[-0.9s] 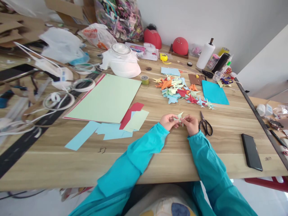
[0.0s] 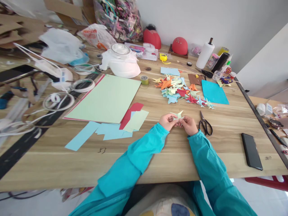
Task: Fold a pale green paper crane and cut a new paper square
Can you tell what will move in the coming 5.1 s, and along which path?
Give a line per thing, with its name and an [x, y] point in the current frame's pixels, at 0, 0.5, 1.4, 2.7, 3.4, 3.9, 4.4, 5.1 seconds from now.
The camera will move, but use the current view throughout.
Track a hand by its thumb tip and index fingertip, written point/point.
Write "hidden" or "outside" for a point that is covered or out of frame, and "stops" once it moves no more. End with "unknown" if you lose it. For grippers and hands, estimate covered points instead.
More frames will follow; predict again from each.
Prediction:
right hand: [179, 119]/[180, 123] [179, 118]/[180, 123] [181, 119]/[180, 123] [181, 119]/[182, 116] [179, 121]/[180, 119] [179, 120]/[179, 120] [179, 120]/[180, 119] [180, 118]/[182, 118]

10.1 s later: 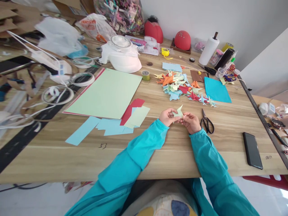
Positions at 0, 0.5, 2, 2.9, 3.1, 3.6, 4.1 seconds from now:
left hand: [182, 119]/[177, 114] [180, 116]/[176, 113] [182, 118]/[177, 113] [180, 114]/[174, 113] [180, 113]/[174, 113] [178, 111]/[173, 113] [182, 117]/[176, 113]
right hand: [184, 116]/[184, 115] [183, 115]/[183, 120] [183, 115]/[183, 119] [180, 118]/[180, 120] [180, 118]/[179, 120] [180, 118]/[178, 121] [181, 116]/[180, 119]

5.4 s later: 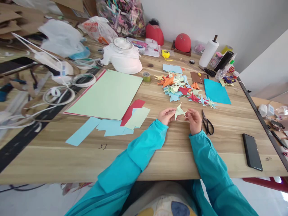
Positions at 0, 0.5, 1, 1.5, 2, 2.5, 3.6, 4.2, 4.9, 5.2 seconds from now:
left hand: [178, 112]/[176, 110] [179, 113]/[179, 112] [178, 113]/[177, 110] [178, 112]/[177, 110] [180, 118]/[177, 104] [183, 120]/[182, 115] [182, 120]/[181, 117] [181, 119]/[179, 116] stops
right hand: [189, 114]/[189, 110] [182, 118]/[183, 115] [185, 115]/[185, 112] [181, 118]/[182, 109] [183, 118]/[183, 114] [184, 118]/[183, 115] [181, 119]/[183, 116] [181, 118]/[183, 117] [181, 118]/[182, 117] [180, 119]/[181, 119]

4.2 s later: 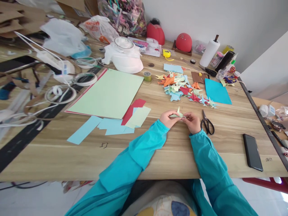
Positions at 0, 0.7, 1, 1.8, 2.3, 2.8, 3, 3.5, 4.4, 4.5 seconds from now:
pale green folded paper crane: [178, 114] [178, 113] [178, 114] [177, 115] [177, 114] [178, 115] [178, 116] [180, 123] [180, 119] [180, 119]
right hand: [181, 118]/[183, 116] [181, 118]/[182, 117] [181, 119]/[182, 119] [180, 119]/[180, 123] [180, 119]/[180, 121] [179, 120]/[180, 122] [178, 121]/[181, 124] [182, 119]/[183, 120] [185, 117]/[185, 118] [184, 118]/[185, 118]

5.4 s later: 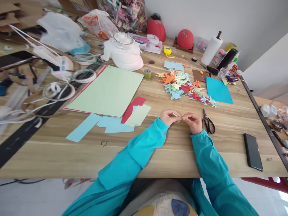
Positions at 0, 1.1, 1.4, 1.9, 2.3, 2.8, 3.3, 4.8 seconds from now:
left hand: [184, 120]/[180, 118] [184, 116]/[180, 116] [182, 113]/[179, 117] [169, 103]/[179, 116] [183, 116]/[180, 115] [182, 115]/[178, 112] [181, 113]/[176, 112] [182, 115]/[180, 115]
right hand: [182, 119]/[184, 119] [177, 122]/[180, 120] [178, 121]/[179, 120] [178, 121]/[180, 121] [179, 121]/[180, 120] [182, 116]/[180, 123] [179, 118]/[180, 123] [179, 119]/[180, 126]

